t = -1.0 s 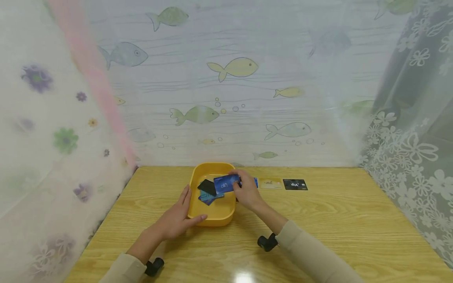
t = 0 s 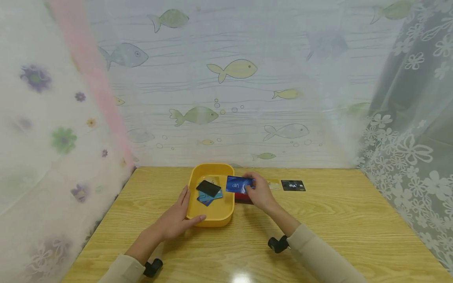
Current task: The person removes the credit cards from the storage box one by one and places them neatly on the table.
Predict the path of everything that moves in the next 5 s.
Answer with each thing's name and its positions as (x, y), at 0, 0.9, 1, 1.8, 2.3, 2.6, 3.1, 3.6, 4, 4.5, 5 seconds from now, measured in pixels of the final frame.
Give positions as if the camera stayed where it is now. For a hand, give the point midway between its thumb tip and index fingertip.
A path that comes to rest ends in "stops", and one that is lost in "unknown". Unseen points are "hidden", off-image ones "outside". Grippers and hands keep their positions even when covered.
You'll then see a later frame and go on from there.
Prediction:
blue VIP card: (239, 185) (257, 189) (260, 190) (273, 198) stops
right hand: (242, 181) (261, 185) (264, 186) (276, 194) (274, 195) (273, 194) (273, 195) (273, 196) (272, 195) (272, 194) (265, 190)

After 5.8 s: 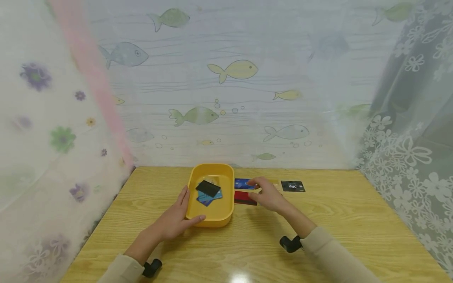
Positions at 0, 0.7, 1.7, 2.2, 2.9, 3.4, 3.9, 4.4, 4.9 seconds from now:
plain black card: (208, 188) (208, 188) (208, 188) (204, 187) (204, 186) (204, 184) (204, 181) (211, 176) (224, 179)
right hand: (246, 189) (223, 190) (209, 185) (208, 191) (209, 187) (206, 181) (206, 177) (216, 171) (228, 174)

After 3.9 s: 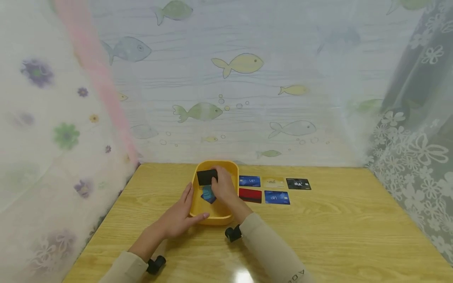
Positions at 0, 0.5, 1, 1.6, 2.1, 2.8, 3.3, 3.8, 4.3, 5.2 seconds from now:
plain black card: (207, 177) (214, 172) (227, 176) (236, 178) (240, 180) (252, 180) (263, 184) (275, 185) (285, 188) (301, 192)
right hand: (210, 173) (219, 167) (231, 170) (240, 173) (244, 176) (256, 177) (267, 180) (280, 181) (290, 183) (305, 188)

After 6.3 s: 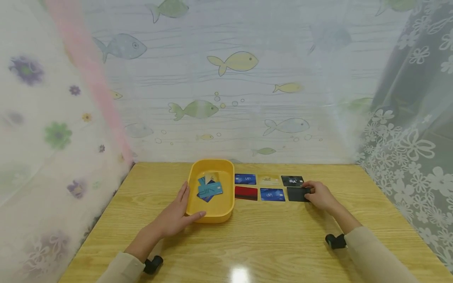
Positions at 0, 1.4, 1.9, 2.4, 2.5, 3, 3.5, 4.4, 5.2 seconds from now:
right hand: (301, 191) (301, 192) (301, 192) (299, 188) (298, 188) (286, 186) (274, 184) (241, 184) (215, 191)

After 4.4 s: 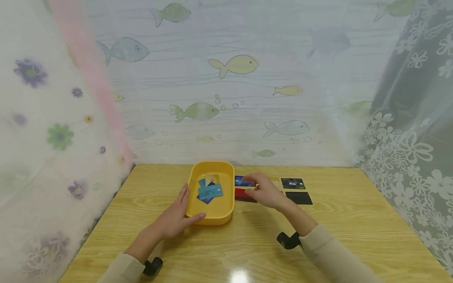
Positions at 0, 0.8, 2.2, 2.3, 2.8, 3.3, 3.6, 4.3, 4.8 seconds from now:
right hand: (241, 185) (215, 193) (206, 193) (206, 194) (207, 196) (206, 193) (206, 191) (205, 180) (213, 177)

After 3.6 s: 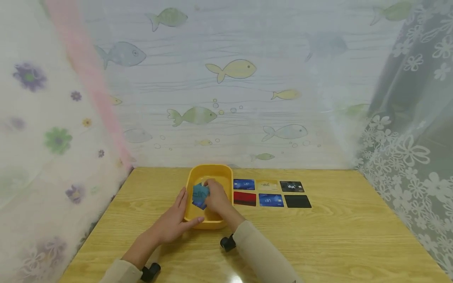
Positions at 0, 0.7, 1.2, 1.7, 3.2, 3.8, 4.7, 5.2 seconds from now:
teal VIP card: (202, 193) (201, 188) (209, 184) (226, 185) (251, 198) (248, 213) stops
right hand: (204, 192) (203, 181) (211, 178) (228, 179) (255, 196) (253, 210) (250, 212) (249, 213)

